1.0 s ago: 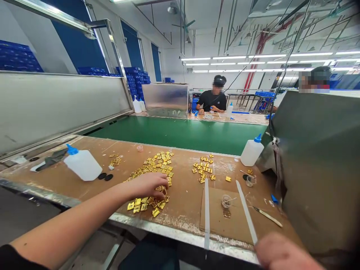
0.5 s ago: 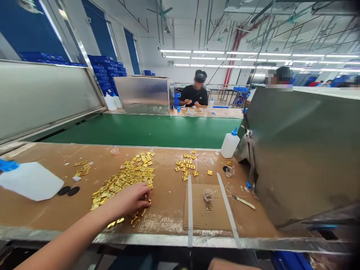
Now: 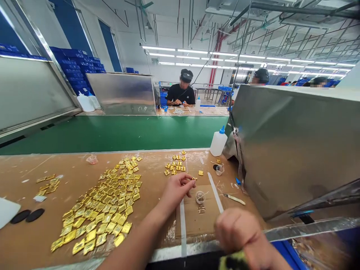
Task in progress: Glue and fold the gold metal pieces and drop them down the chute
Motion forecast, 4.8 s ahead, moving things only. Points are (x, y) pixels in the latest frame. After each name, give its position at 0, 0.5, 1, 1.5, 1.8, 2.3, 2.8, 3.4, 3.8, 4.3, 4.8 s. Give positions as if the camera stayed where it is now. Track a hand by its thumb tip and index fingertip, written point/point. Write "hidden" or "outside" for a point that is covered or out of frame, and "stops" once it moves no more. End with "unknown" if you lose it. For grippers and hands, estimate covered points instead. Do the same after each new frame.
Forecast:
thin wooden glue stick: hidden hidden (203, 192) (204, 193) (208, 189) (202, 182) (202, 182) (205, 192) (207, 188) (202, 184) (202, 184)
left hand: (198, 181)/(194, 183) (193, 182)/(190, 178) (195, 186)/(195, 180) (196, 187)/(195, 182) (197, 186)/(195, 183) (198, 188)/(196, 183) stops
right hand: outside/(236, 261) (204, 191)/(214, 199) (200, 193)/(208, 200) (203, 193)/(212, 201) (208, 185)/(215, 195) (204, 180)/(207, 190) (203, 180)/(209, 190) (204, 192)/(213, 200) (208, 184)/(216, 194) (203, 181)/(209, 191) (204, 182)/(210, 191)

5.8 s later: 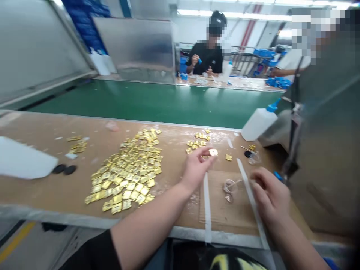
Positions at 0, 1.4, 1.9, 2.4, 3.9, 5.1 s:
square gold metal plate: (213, 152) hidden hidden (228, 163) (258, 198) (259, 203)
small gold metal ring: hidden hidden hidden outside (279, 196) (265, 198)
right hand: (244, 181)/(243, 182) (339, 166)/(335, 167) (342, 168)/(345, 168) outside (293, 198)/(278, 198) (271, 202)/(261, 202)

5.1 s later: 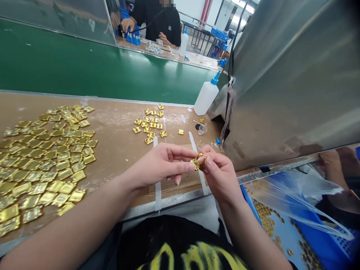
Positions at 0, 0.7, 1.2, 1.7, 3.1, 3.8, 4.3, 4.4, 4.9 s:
square gold metal plate: (195, 164) (196, 161) (193, 159) (193, 161) (184, 150) (143, 118) (138, 136) (138, 135) hidden
small gold metal ring: (200, 158) (198, 158) (195, 157) (194, 159) (183, 148) (144, 116) (138, 134) (138, 133) hidden
left hand: (199, 168)/(205, 159) (198, 162)/(196, 155) (196, 157)/(194, 156) (195, 157)/(193, 156) (190, 150)/(187, 141) (147, 118)/(136, 110) (131, 136)/(136, 130) (118, 132)/(124, 125) (171, 137)/(175, 134)
right hand: (204, 160)/(197, 162) (201, 160)/(195, 160) (193, 168)/(192, 156) (192, 172)/(189, 158) (214, 159)/(209, 165) (216, 159)/(211, 165) (211, 163)/(206, 167) (211, 164)/(206, 168) (207, 163)/(203, 170)

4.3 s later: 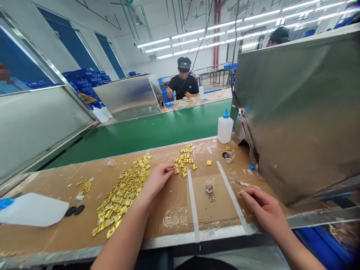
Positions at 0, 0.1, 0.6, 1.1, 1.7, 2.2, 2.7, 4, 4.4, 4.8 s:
square gold metal plate: (209, 163) (209, 163) (209, 163) (209, 160) (195, 170) (202, 164) (222, 146) hidden hidden hidden
square gold metal plate: hidden hidden hidden hidden hidden hidden hidden (146, 215) (163, 198) (193, 159)
left hand: (172, 171)/(175, 166) (164, 170)/(167, 164) (200, 169)/(203, 166) (210, 161)/(210, 154) (198, 176)/(195, 165) (204, 169)/(205, 163) (224, 145)/(222, 143) (146, 221)/(146, 216) (164, 201)/(162, 202) (199, 161)/(194, 160)
right hand: (242, 193)/(240, 198) (242, 193)/(240, 199) (237, 193)/(237, 201) (238, 192)/(238, 201) (235, 193)/(236, 201) stops

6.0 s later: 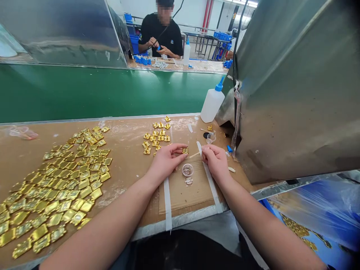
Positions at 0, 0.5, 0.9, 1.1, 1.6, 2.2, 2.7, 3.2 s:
thin wooden glue stick: (196, 154) (194, 149) (194, 149) (194, 149) (195, 163) (196, 152) stops
right hand: (201, 147)/(207, 160) (198, 145)/(200, 157) (197, 145)/(200, 157) (198, 145)/(201, 158) (193, 162)/(204, 170) (200, 147)/(206, 160) (197, 146)/(202, 159) (197, 148)/(206, 159)

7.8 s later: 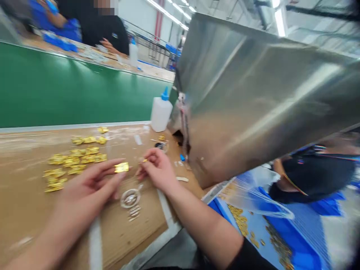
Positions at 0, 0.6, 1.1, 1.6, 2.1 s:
small gold metal ring: (144, 160) (142, 158) (153, 151) stops
left hand: (126, 170)/(120, 162) (126, 173)/(127, 161) stops
right hand: (134, 161)/(145, 159) (141, 158)/(143, 160) (153, 152)/(157, 156) (156, 149)/(154, 151) (156, 146)/(155, 150)

